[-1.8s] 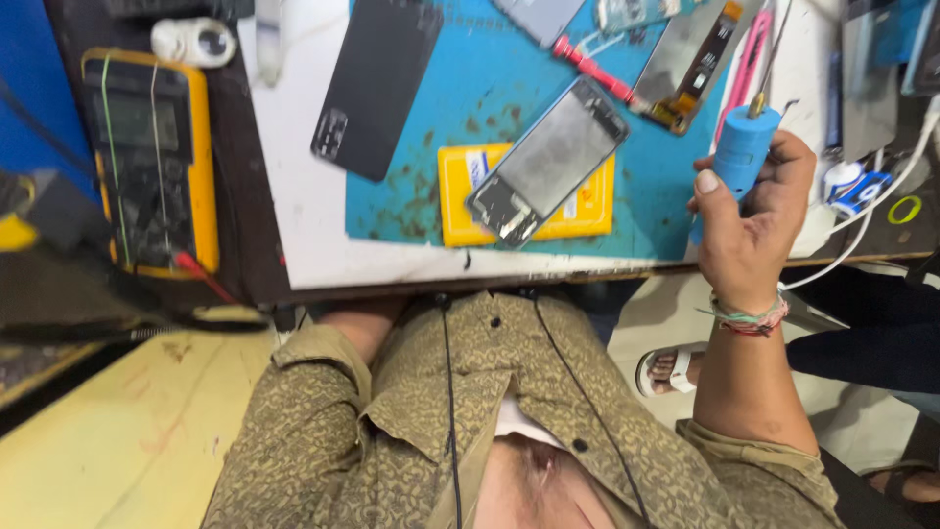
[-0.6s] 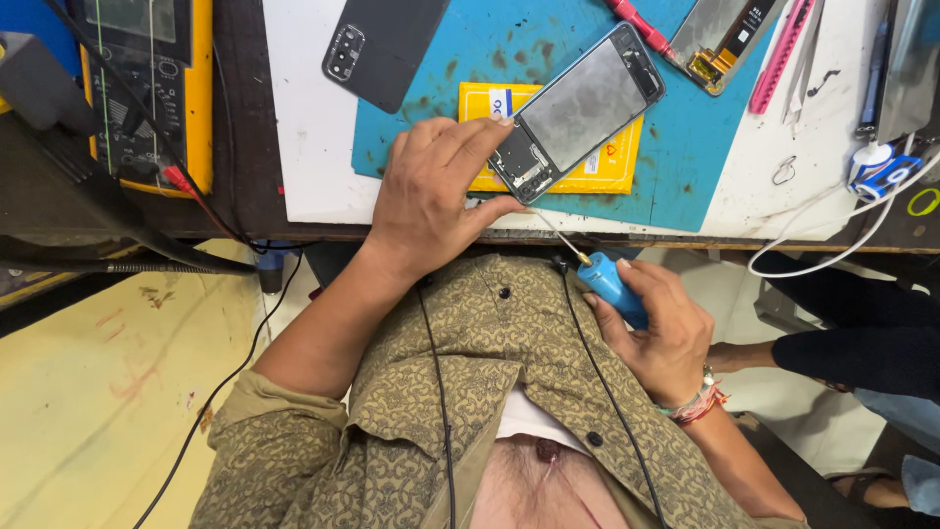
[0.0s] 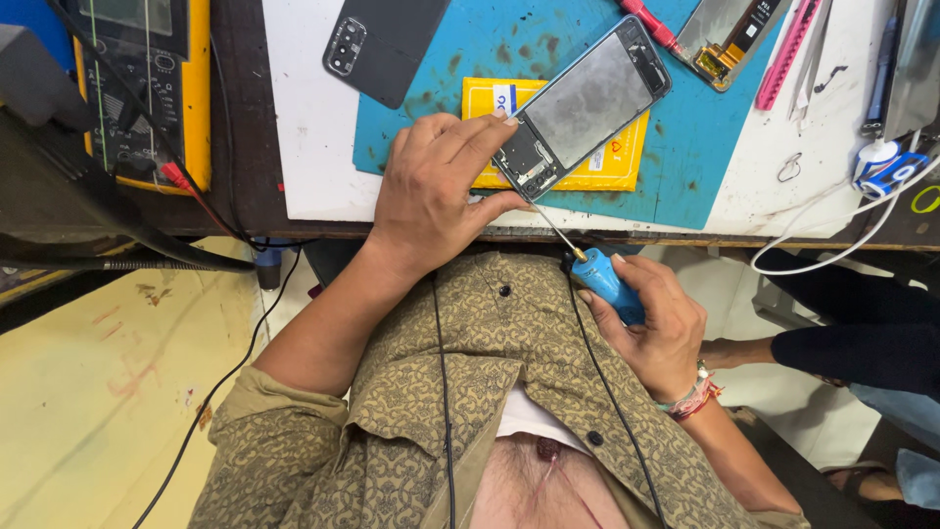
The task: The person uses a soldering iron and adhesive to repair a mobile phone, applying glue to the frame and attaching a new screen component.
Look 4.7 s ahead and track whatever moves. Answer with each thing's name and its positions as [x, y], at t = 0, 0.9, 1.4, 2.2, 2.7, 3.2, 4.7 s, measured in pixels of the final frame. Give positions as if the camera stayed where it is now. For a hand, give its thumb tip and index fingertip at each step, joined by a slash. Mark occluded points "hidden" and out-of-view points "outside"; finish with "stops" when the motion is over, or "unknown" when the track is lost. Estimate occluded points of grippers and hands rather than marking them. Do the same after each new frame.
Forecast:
blue handheld tool with thin metal tip: [608, 287] [605, 287] [602, 277] [697, 245] [687, 246] [679, 249] [635, 266]
right hand: [588, 296]/[620, 261] [586, 296]/[616, 261] [578, 284]/[610, 245] [667, 244]/[714, 226] [659, 243]/[705, 226] [650, 247]/[695, 229] [611, 268]/[652, 243]

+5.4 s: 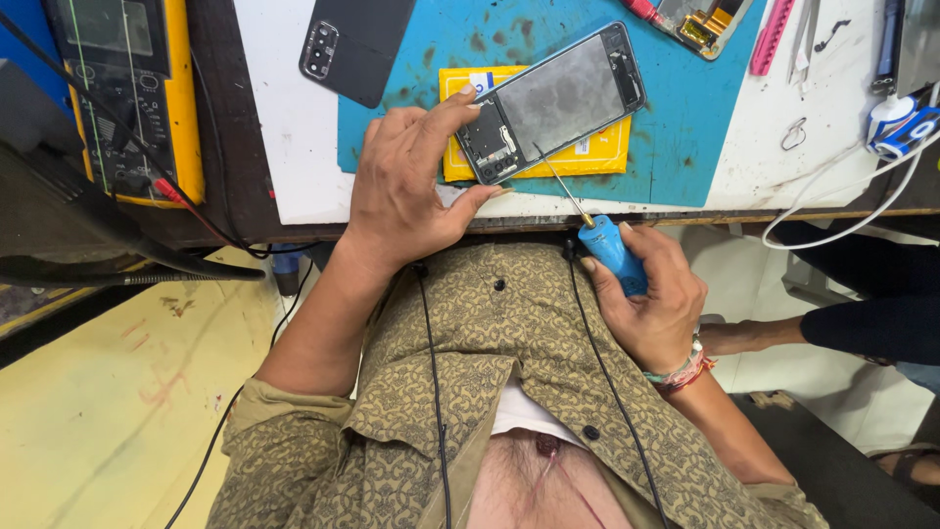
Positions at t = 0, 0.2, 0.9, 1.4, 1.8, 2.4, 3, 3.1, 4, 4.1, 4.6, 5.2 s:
blue handheld tool with thin metal tip: [614, 256] [615, 256] [631, 274] [631, 326] [736, 213] [635, 185] [623, 245] [614, 250] [609, 262] [611, 264] [616, 273] [629, 291]
open phone frame with silver plate: [549, 104] [551, 104] [550, 106] [547, 107] [547, 107] [531, 112] [549, 105] [554, 107] stops
left hand: [494, 197]/[469, 113] [495, 195]/[470, 112] [509, 219]/[515, 158] [447, 271]/[449, 267] [450, 219]/[418, 208] [467, 155]/[443, 56] [543, 212]/[495, 25] [548, 209]/[490, 23] [550, 199]/[488, 33] stops
right hand: [591, 262]/[628, 233] [590, 262]/[627, 232] [606, 291]/[633, 245] [633, 359]/[624, 305] [697, 221]/[745, 181] [599, 202]/[634, 149] [600, 251]/[636, 213] [593, 251]/[628, 216] [580, 255]/[617, 220] [581, 256]/[618, 221] [586, 265]/[622, 229] [601, 284]/[636, 248]

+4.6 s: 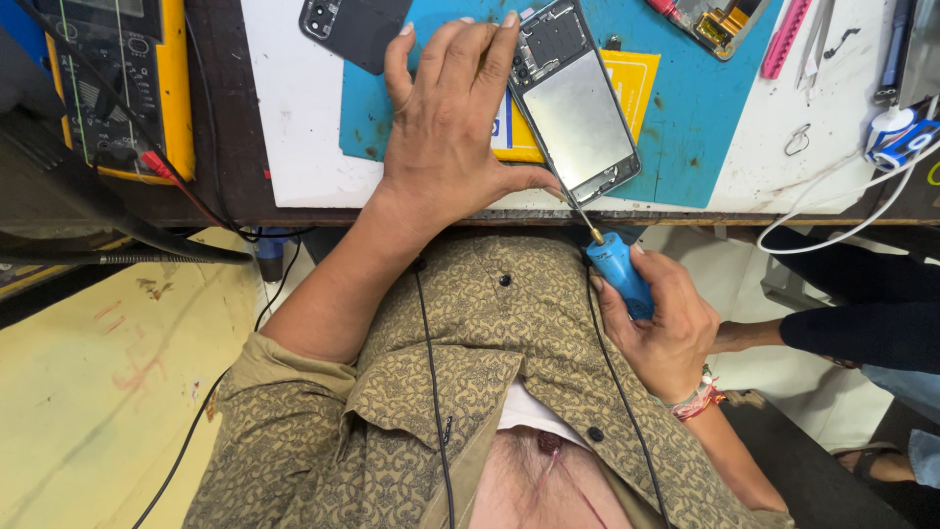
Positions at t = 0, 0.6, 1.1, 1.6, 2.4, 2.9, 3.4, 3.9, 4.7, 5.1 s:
blue handheld tool with thin metal tip: [621, 276] [632, 294] [640, 306] [636, 302] [611, 251] [615, 262] [627, 280] [621, 270] [603, 232] [599, 227]
right hand: [590, 266]/[630, 232] [603, 285]/[643, 252] [612, 297]/[651, 266] [609, 296]/[646, 264] [580, 240]/[620, 204] [587, 254]/[626, 221] [596, 269]/[636, 235] [594, 260]/[633, 228] [590, 243]/[621, 202] [585, 239]/[616, 197]

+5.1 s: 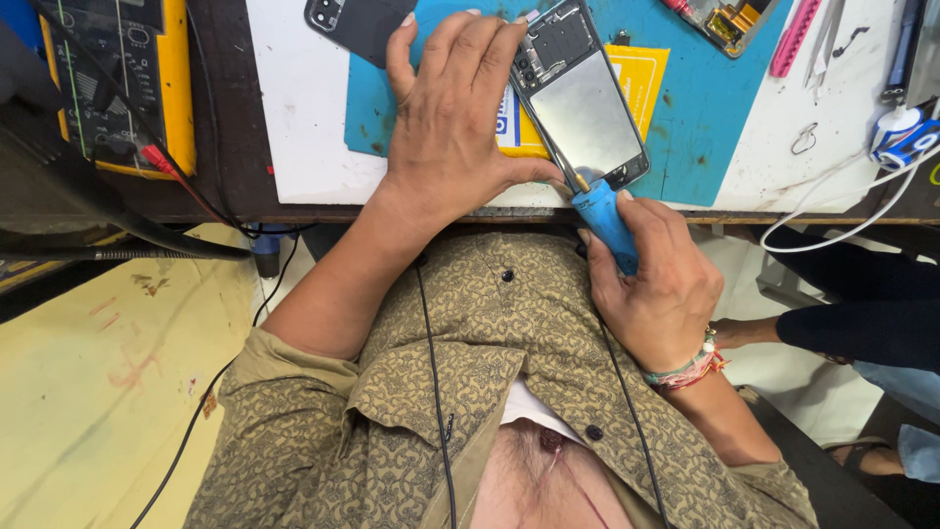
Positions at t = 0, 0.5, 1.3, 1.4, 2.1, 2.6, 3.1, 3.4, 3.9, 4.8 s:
blue handheld tool with thin metal tip: [605, 225] [600, 214] [596, 205] [597, 209] [660, 168] [639, 168] [642, 168] [636, 173] [685, 209] [734, 295]
open phone frame with silver plate: [579, 98] [580, 98] [581, 98] [583, 99] [586, 107] [583, 108] [583, 107] [582, 108] [592, 115] [592, 115]
left hand: [559, 188]/[517, 21] [558, 183]/[518, 23] [560, 178]/[523, 24] [561, 178]/[523, 25] [595, 209]/[588, 118] [591, 209]/[583, 120] [588, 204]/[583, 120] [585, 204]/[582, 121] [570, 206]/[579, 151] [284, 131]/[308, 158]
right hand: [591, 237]/[624, 195] [588, 228]/[620, 185] [580, 220]/[612, 177] [582, 221]/[619, 178] [633, 176]/[676, 148] [617, 177]/[659, 144] [614, 179]/[657, 149] [610, 181]/[653, 152] [652, 224]/[689, 189] [709, 305]/[726, 264]

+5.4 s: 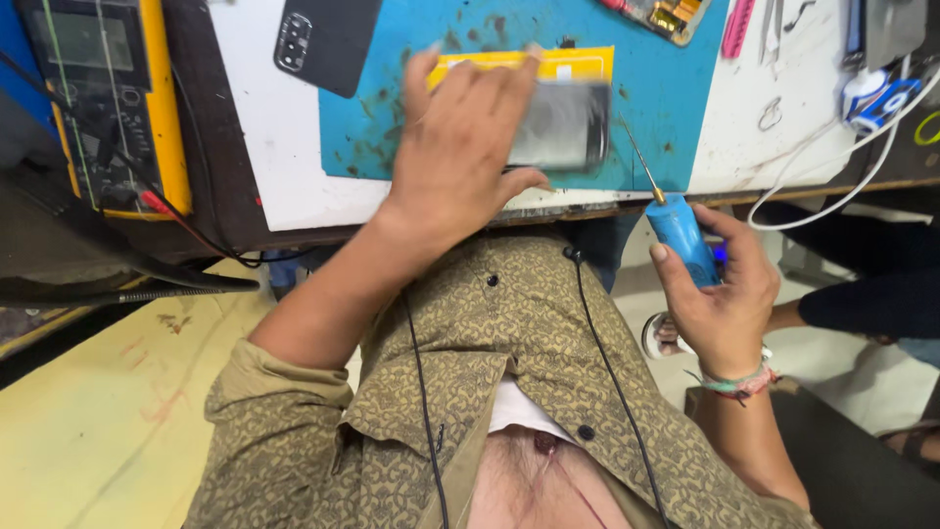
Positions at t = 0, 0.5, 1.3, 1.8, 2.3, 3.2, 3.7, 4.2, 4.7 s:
blue handheld tool with thin metal tip: [683, 241] [643, 186] [613, 177] [574, 199] [778, 95] [786, 105] stops
open phone frame with silver plate: [526, 125] [516, 110] [513, 116] [513, 117] [520, 121] [529, 100] [517, 104] [523, 100] [525, 95]
pink-handled blade knife: [737, 26] [737, 26] [737, 26] [737, 26] [737, 26] [657, 52] [627, 123] [597, 194] [608, 119]
left hand: [540, 190]/[539, 53] [501, 193]/[437, 78] [499, 197]/[435, 81] [503, 199]/[421, 77] [509, 193]/[514, 99] [509, 211]/[437, 98] [503, 212]/[416, 89] [477, 191]/[392, 78] [490, 200]/[392, 79]
right hand: [657, 245]/[699, 214] [626, 196]/[662, 171] [600, 184]/[632, 159] [571, 205]/[604, 169] [760, 87]/[789, 48] [672, 72]/[657, 39] [596, 66]/[575, 33] [476, 188]/[446, 151] [488, 167]/[460, 145]

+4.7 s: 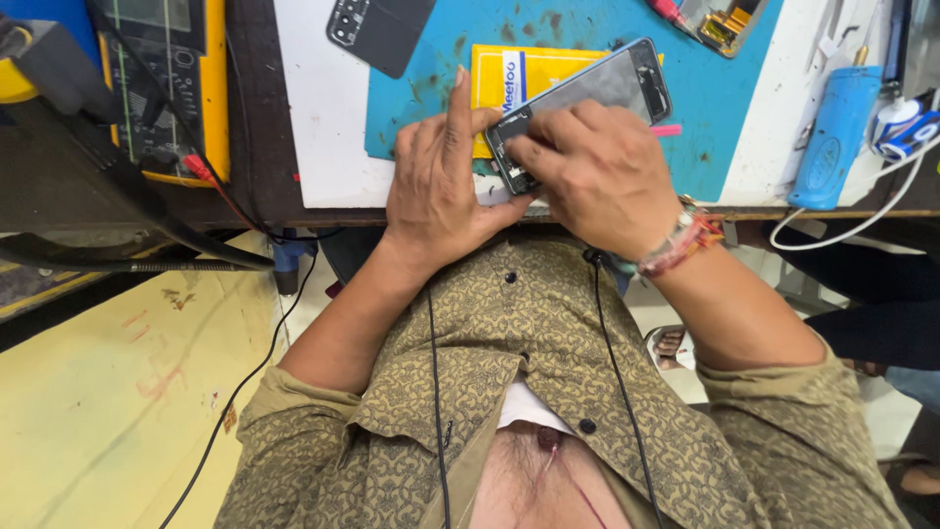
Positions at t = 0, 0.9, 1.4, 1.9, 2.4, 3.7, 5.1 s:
open phone frame with silver plate: [580, 100] [579, 133] [578, 132] [575, 117] [574, 123] [524, 120] [524, 120]
pink-handled blade knife: [661, 131] [754, 26] [895, 8] [904, 19] stops
black phone back cover: [382, 22] [382, 22] [382, 22] [382, 22] [382, 22] [579, 106] [662, 172]
left hand: [528, 201]/[454, 73] [519, 198]/[472, 80] [519, 195]/[479, 76] [513, 181]/[479, 63] [480, 157]/[466, 144] [531, 208]/[552, 131] [327, 58]/[637, 41]
right hand: [535, 168]/[510, 144] [675, 145]/[625, 130] [674, 120]/[714, 38] [589, 171]/[637, 78] [606, 135]/[647, 99] [567, 176]/outside unknown

